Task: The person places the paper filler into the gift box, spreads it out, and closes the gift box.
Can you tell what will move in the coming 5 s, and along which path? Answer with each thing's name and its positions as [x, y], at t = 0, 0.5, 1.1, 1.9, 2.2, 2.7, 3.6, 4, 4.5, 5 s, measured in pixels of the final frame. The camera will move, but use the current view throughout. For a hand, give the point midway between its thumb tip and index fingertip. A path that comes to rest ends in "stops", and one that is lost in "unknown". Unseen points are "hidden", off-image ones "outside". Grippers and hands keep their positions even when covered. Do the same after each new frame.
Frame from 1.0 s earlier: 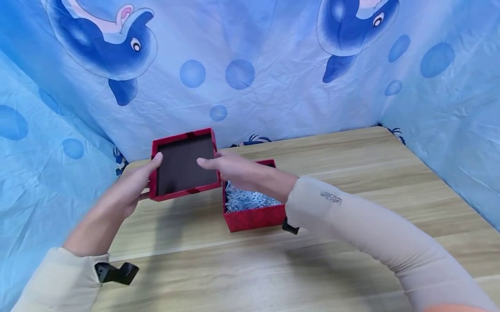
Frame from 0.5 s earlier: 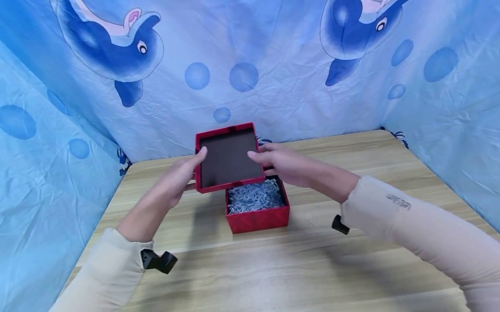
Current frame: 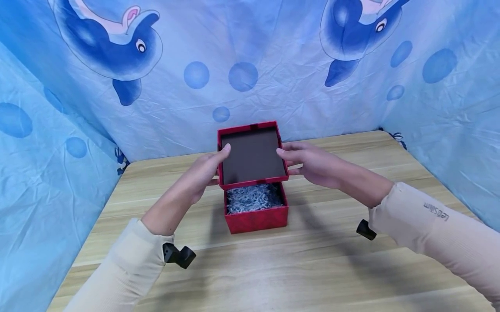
left hand: [226, 154] [226, 151] [221, 148] [215, 142] [215, 143] [214, 142] [209, 155] [210, 164] [209, 175] unknown
right hand: [276, 149] [277, 148] [282, 143] [287, 139] [287, 139] [285, 139] [289, 149] [288, 158] [286, 162] [286, 166]

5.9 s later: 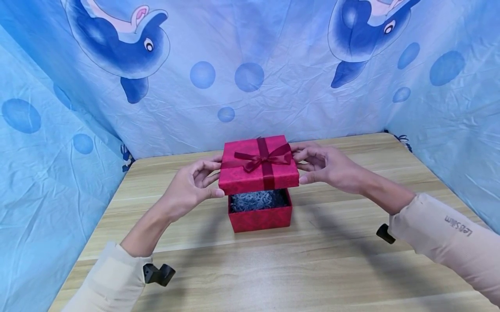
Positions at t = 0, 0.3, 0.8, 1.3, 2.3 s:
red gift box lid with ribbon bow: [259, 162] [258, 166] [258, 170] [258, 177] [259, 188]
left hand: [218, 181] [217, 185] [217, 191] [220, 201] [224, 211]
right hand: [292, 173] [292, 179] [291, 183] [289, 192] [287, 205]

